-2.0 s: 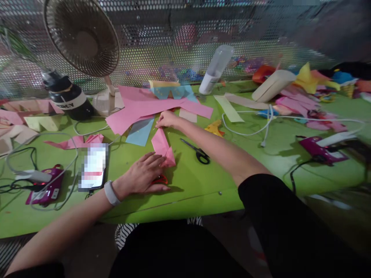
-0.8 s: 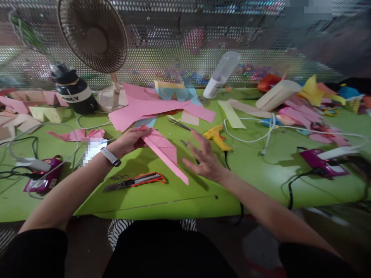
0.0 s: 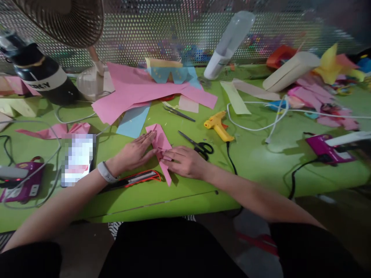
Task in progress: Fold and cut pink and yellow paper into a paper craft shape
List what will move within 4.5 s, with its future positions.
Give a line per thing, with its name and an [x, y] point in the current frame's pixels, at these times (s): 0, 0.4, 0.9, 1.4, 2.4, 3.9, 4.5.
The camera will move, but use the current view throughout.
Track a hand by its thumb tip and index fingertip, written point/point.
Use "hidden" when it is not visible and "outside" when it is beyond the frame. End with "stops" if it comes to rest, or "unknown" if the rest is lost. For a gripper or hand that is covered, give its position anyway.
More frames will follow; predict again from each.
left hand: [157, 152]/[160, 134] [158, 153]/[161, 138] [161, 160]/[161, 136] [157, 161]/[160, 134] [158, 152]/[158, 132] stops
right hand: [167, 166]/[160, 164] [167, 169]/[161, 169] [165, 167]/[160, 167] [159, 158]/[162, 158] [158, 159]/[161, 158] [166, 177]/[161, 160] [168, 176]/[162, 161]

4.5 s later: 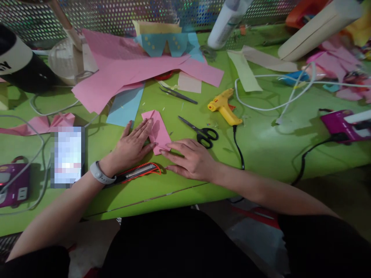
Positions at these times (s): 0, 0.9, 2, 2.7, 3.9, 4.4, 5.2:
left hand: [155, 144]/[156, 121] [154, 144]/[154, 120] [155, 143]/[153, 121] [153, 144]/[155, 134] [167, 186]/[162, 153] stops

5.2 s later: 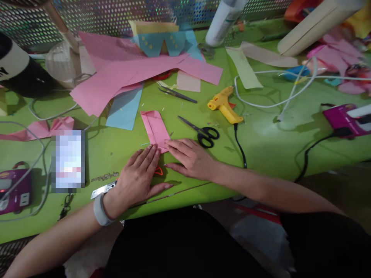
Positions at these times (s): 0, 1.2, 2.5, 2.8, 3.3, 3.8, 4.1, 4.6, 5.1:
folded pink paper piece: [156, 131] [156, 129] [145, 132] [150, 130] [146, 121] [138, 124] [137, 127] [135, 126] [138, 142]
left hand: [172, 187]/[162, 152] [175, 186]/[161, 152] [136, 145]/[123, 123] [131, 144]/[126, 124] [118, 132]/[117, 122] [111, 132]/[110, 134] [110, 132]/[111, 134] [111, 133]/[112, 131] [113, 134]/[112, 129]
right hand: [166, 167]/[163, 147] [164, 172]/[160, 150] [159, 105]/[159, 110] [168, 102]/[171, 106] [177, 99]/[179, 99] [176, 111]/[162, 98] [171, 110]/[159, 101] [172, 105]/[158, 106] [156, 142]/[150, 135]

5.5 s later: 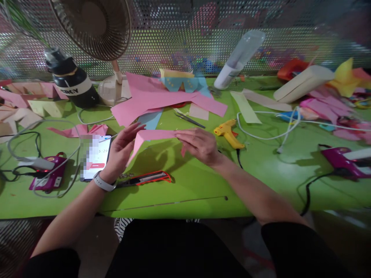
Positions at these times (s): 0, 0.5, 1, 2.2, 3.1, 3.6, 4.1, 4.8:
folded pink paper piece: [158, 137] [166, 133] [165, 133] [167, 132] [168, 132] [168, 132] [167, 142] [174, 148]
left hand: [140, 139]/[140, 127] [150, 149]/[148, 147] [153, 148]/[150, 147] [156, 156]/[154, 144] [157, 156]/[156, 146] [155, 154]/[154, 149] [155, 158]/[159, 155] [178, 172]/[174, 156]
right hand: [181, 142]/[173, 138] [188, 131]/[195, 116] [180, 135]/[177, 134] [179, 135]/[179, 138] [179, 134]/[180, 138] [180, 134]/[180, 140] [179, 149]/[172, 141] [179, 149]/[175, 150]

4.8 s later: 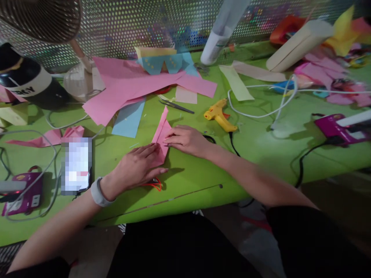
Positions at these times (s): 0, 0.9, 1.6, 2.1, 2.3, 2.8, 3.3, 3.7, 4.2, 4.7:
left hand: [167, 171]/[162, 153] [161, 162]/[162, 148] [161, 163]/[161, 148] [161, 162]/[162, 145] [162, 163]/[161, 145] [154, 150]/[159, 143] [151, 147]/[157, 141] [152, 149]/[160, 143] [152, 149]/[156, 148] [152, 149]/[160, 142]
right hand: [167, 144]/[163, 145] [167, 143]/[166, 142] [166, 138]/[169, 140] [166, 137]/[168, 138] [166, 136]/[169, 139] [162, 143]/[164, 143] [161, 140]/[164, 142] [162, 140]/[165, 141] [163, 144]/[167, 144] [164, 136]/[167, 138]

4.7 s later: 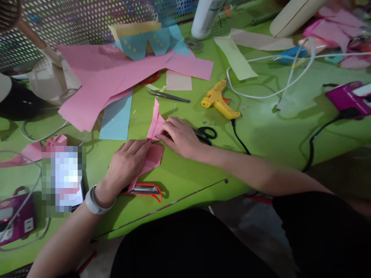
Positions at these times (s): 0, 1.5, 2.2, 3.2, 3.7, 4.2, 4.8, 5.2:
right hand: [157, 135]/[162, 136] [162, 156]/[158, 137] [161, 158]/[158, 137] [152, 145]/[159, 146] [159, 145]/[167, 143] [159, 140]/[171, 138] [157, 142]/[165, 146] [155, 157]/[162, 151]

